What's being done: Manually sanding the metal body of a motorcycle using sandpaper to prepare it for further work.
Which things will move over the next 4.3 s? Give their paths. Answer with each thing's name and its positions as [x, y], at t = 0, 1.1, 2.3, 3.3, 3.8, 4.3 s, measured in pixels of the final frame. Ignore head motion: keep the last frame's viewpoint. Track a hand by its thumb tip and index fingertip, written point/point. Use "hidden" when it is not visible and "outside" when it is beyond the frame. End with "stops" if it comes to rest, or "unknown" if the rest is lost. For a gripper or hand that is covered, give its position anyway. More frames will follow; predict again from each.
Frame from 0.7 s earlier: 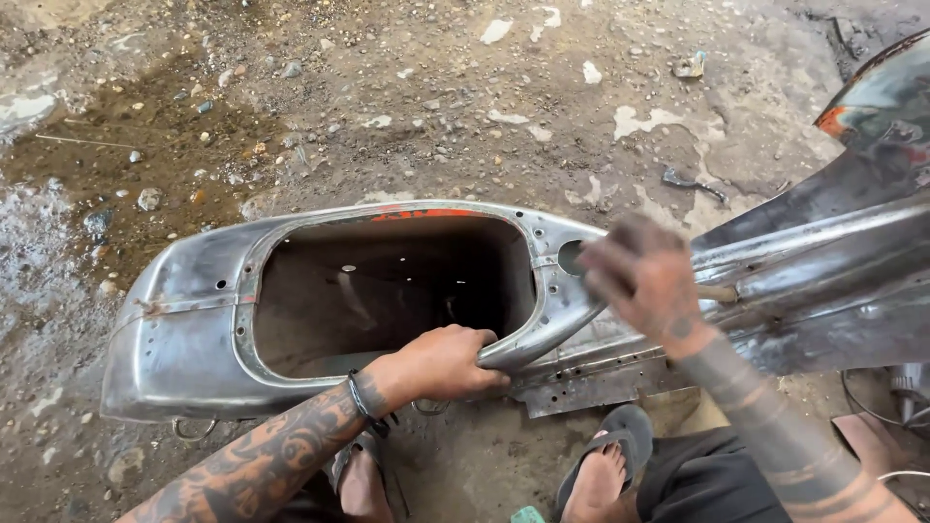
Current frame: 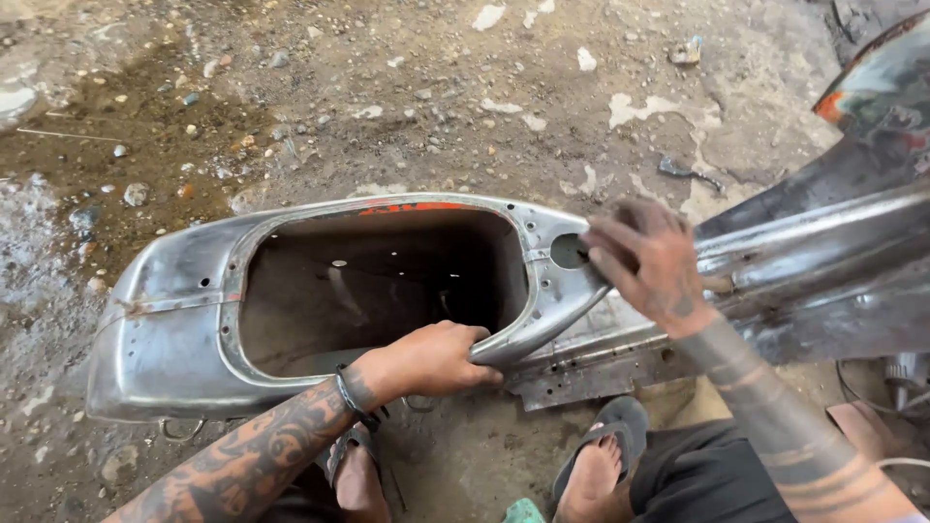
dark brown piece of sandpaper: [623, 237] [563, 244] [568, 286] [541, 315] [586, 230] [533, 286]
right hand: [570, 270]/[567, 250] [525, 279]/[515, 255] [546, 311]/[535, 289] [521, 313]/[509, 301] [540, 255]/[529, 233] [514, 293]/[499, 277]

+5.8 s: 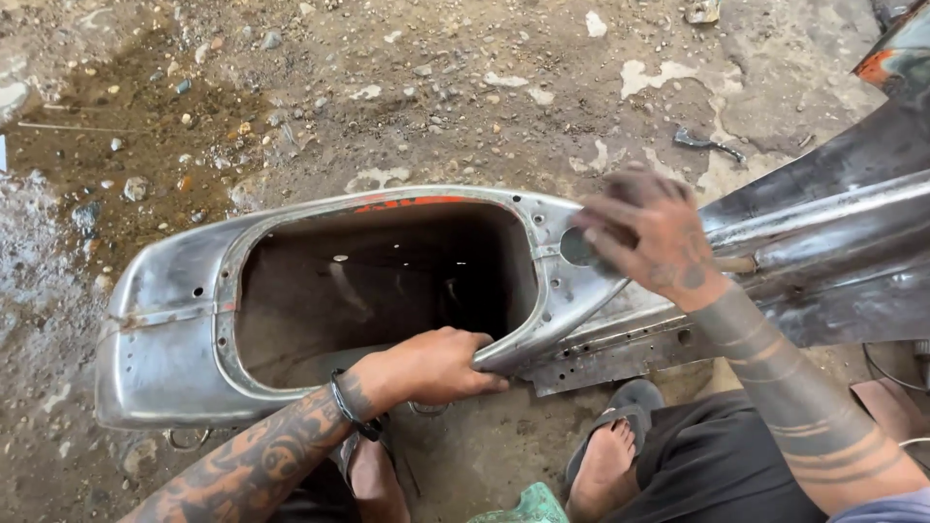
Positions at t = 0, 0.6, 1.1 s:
dark brown piece of sandpaper: [625, 209] [566, 301] [620, 282]
right hand: [576, 248]/[567, 224] [548, 320]/[532, 303] [581, 320]/[564, 289]

